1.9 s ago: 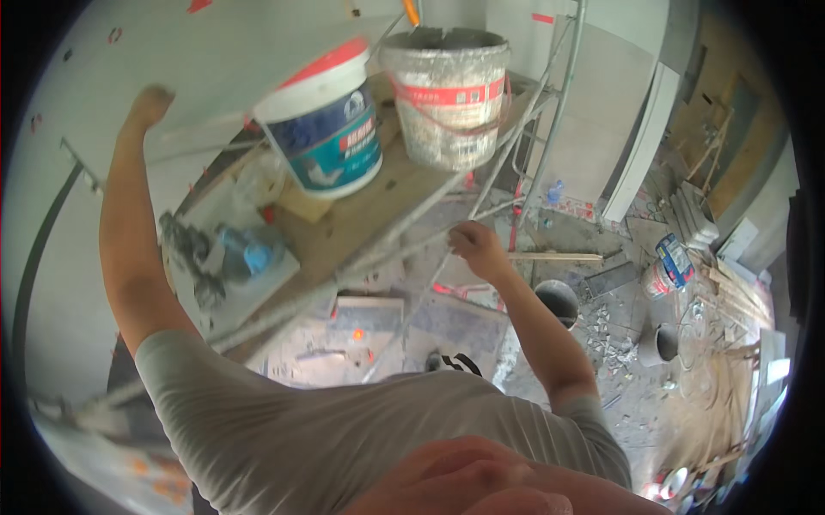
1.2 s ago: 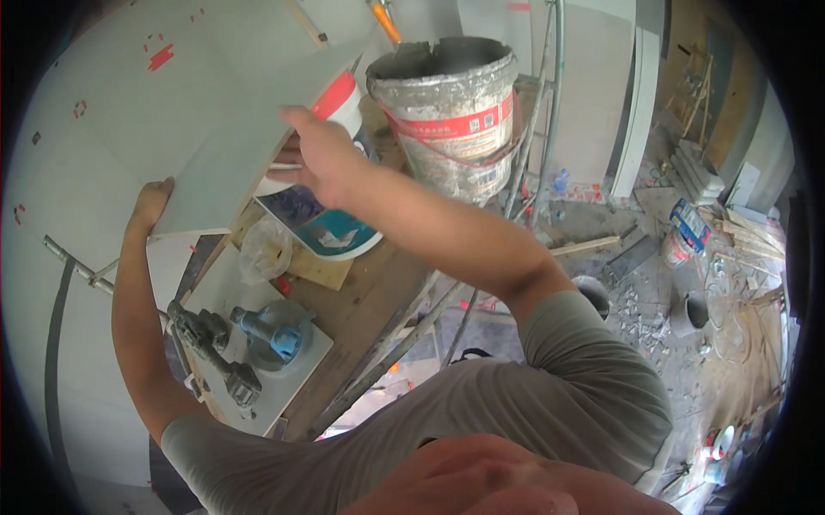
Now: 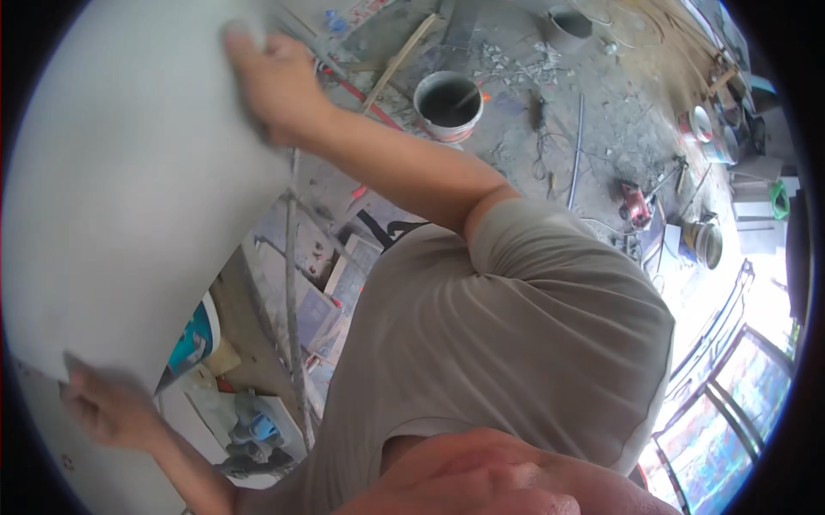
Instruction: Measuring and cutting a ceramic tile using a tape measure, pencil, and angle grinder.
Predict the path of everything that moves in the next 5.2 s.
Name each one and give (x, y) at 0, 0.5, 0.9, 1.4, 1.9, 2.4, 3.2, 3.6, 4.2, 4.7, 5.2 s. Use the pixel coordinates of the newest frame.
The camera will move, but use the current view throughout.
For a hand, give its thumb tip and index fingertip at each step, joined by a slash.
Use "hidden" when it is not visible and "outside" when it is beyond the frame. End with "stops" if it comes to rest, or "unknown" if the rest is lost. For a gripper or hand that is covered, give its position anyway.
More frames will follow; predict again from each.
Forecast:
large pale ceramic tile: (135, 193) (479, 28) (463, 108) (447, 118) (448, 105) (459, 105) (459, 113) (451, 109) (440, 101) (425, 100) (429, 99)
left hand: (79, 366)/(80, 361) outside (453, 130)/(471, 127) (447, 156)/(458, 163) (450, 165)/(448, 172) (408, 195)/(394, 200) (381, 127)/(375, 133) (380, 126)/(370, 133) (373, 124)/(357, 126) (365, 122)/(353, 127) (361, 124)/(348, 128)
right hand: (233, 34)/(224, 58) (558, 27)/(552, 42) (524, 78)/(540, 84) (463, 82)/(475, 85) (505, 187)/(523, 196) (518, 224)/(520, 236) (547, 220)/(548, 220) (545, 231)/(545, 229) (538, 216)/(539, 215) (533, 220)/(534, 216) (529, 219)/(530, 211)

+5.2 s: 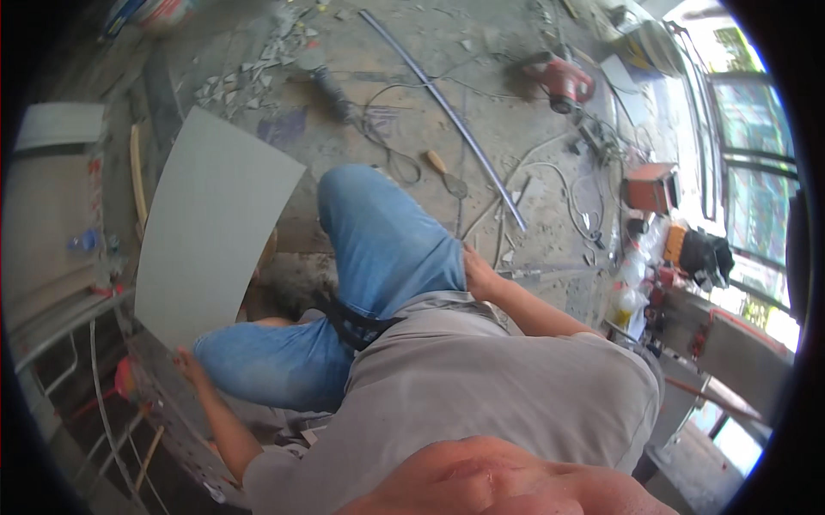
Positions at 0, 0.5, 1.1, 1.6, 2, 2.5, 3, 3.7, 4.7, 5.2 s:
large pale ceramic tile: (209, 221) (203, 229) (206, 218) (212, 219) (210, 222) (219, 237) stops
tape measure blade: (454, 116) (454, 116) (454, 116) (478, 132) (442, 98) (499, 181) (587, 97) (115, 337) (175, 199) (171, 202)
red pencil: hidden hidden hidden (528, 215) (480, 170) (562, 280) (622, 253) (193, 168) (152, 185) (147, 200)
left hand: (177, 347)/(178, 354) (174, 344)/(163, 360) (178, 351)/(185, 356) (184, 350)/(188, 358) (174, 346)/(180, 354) (196, 214)/(192, 213) (264, 167)/(244, 143) (53, 297)/(61, 290) (140, 323)/(140, 322) (139, 322)/(141, 321)
right hand: (453, 270)/(443, 256) (453, 249)/(450, 244) (453, 247)/(451, 244) (520, 231)/(525, 227) (484, 188)/(489, 188) (567, 297)/(567, 293) (619, 265)/(623, 256) (209, 193)/(216, 187) (164, 187)/(167, 169) (159, 194)/(163, 184)

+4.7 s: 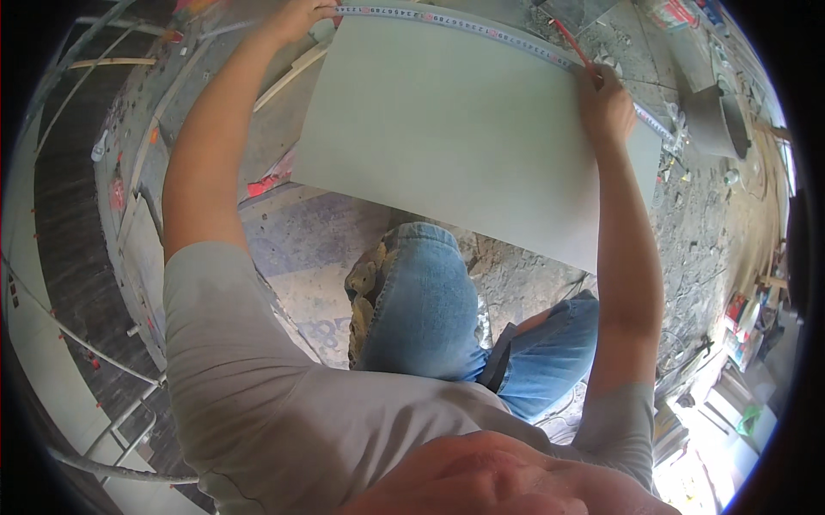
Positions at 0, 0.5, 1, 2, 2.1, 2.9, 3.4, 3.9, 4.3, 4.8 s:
tape measure blade: (483, 31) (479, 25) (478, 24) (494, 27) (497, 26) (498, 25) (499, 28) (486, 75) (475, 138) (459, 172)
red pencil: (572, 45) (548, 31) (545, 31) (695, 163) (694, 162) hidden hidden (679, 195) (663, 261) (646, 299)
left hand: (334, 10)/(331, 8) (338, 8)/(337, 10) (336, 8)/(335, 14) (320, 7)/(322, 5) (319, 9)/(321, 6) (315, 7)/(315, 10) (318, 8)/(319, 10) (297, 58)/(299, 60) (279, 120)/(279, 122) (269, 150)/(269, 151)
right hand: (578, 70)/(590, 69) (564, 58)/(570, 59) (561, 56)/(568, 58) (676, 135)/(669, 132) (675, 134)/(668, 131) (672, 125)/(660, 125) (671, 128)/(660, 129) (663, 172)/(655, 167) (650, 237)/(643, 224) (636, 274)/(630, 260)

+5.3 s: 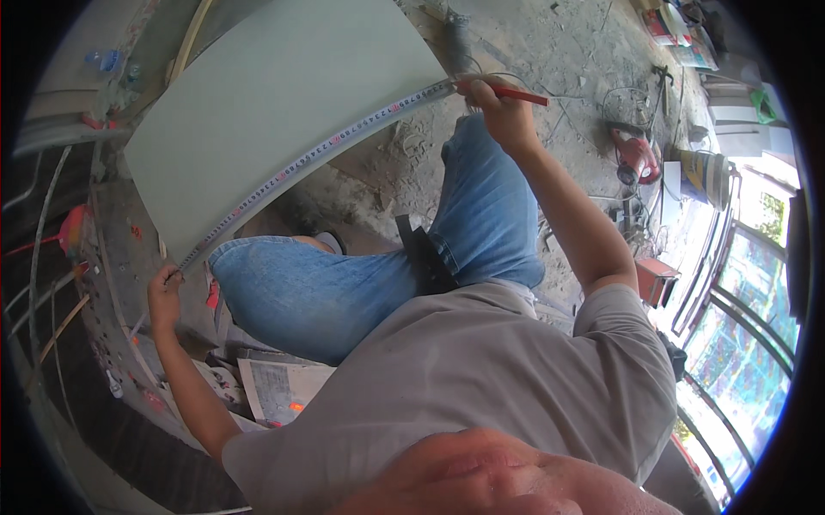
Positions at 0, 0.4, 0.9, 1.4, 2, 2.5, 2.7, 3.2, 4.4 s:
tape measure blade: (297, 165) (288, 177) (301, 159) (305, 169) (158, 128) (159, 65) (159, 65) (159, 65) hidden
red pencil: (516, 94) (507, 92) (521, 84) (513, 88) (545, 123) (524, 186) (516, 225) (535, 336) hidden
left hand: (176, 277)/(177, 278) (175, 286)/(175, 282) (187, 270)/(187, 264) (179, 280)/(181, 276) (158, 270)/(157, 267) (241, 137)/(221, 102) (264, 81)/(243, 48) (261, 294)/(261, 312) (718, 216)/(706, 202)
right hand: (477, 84)/(462, 81) (467, 88)/(458, 85) (490, 77)/(478, 72) (478, 82)/(471, 80) (535, 106)/(530, 94) (511, 174)/(518, 157) (501, 209)/(505, 188) (546, 345)/(545, 337) (694, 396)/(688, 380)

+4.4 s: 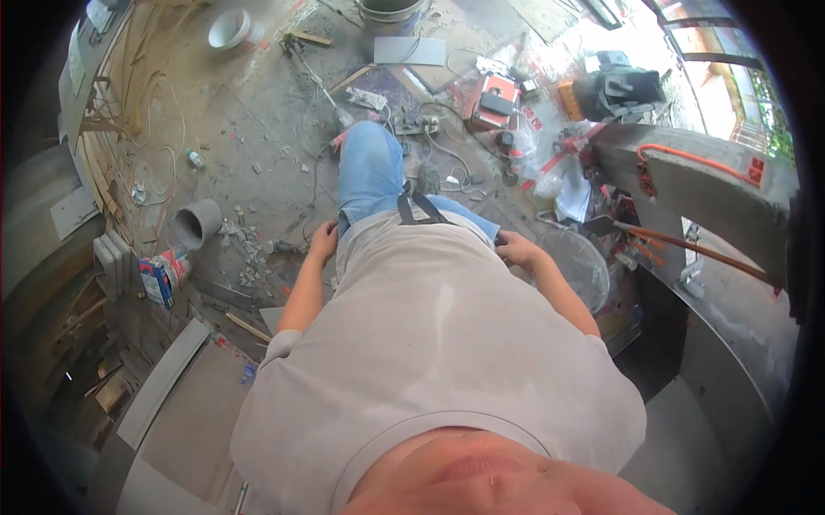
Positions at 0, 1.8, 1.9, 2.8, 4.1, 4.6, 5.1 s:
red and gray handheld power cutter: hidden outside outside outside (184, 261) (223, 301) (255, 279)
left hand: (338, 228)/(336, 224) (518, 83)/(522, 92) (535, 69)/(539, 78) (369, 161)/(372, 162) (320, 311)/(325, 305) (315, 307)/(322, 299) (306, 342)/(298, 349)
right hand: (492, 251)/(483, 240) outside outside outside (154, 249)/(171, 259) (197, 295)/(211, 300) (241, 269)/(248, 276)

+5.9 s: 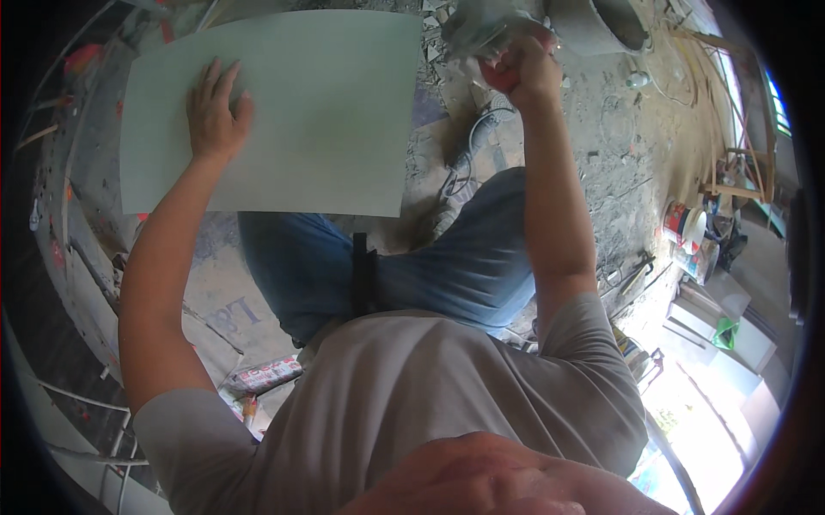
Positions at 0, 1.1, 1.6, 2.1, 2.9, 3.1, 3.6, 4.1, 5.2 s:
red and gray handheld power cutter: (496, 41) (486, 22) (488, 25) (481, 24) (480, 16) (485, 14) (490, 15) (478, 12) (479, 13)
right hand: (514, 40)/(510, 39) (509, 19)/outside (506, 21)/(496, 6) (504, 16)/outside (503, 14)/(498, 9) (511, 11)/outside (520, 17)/(506, 5) (510, 14)/(501, 16) (507, 13)/(499, 10)

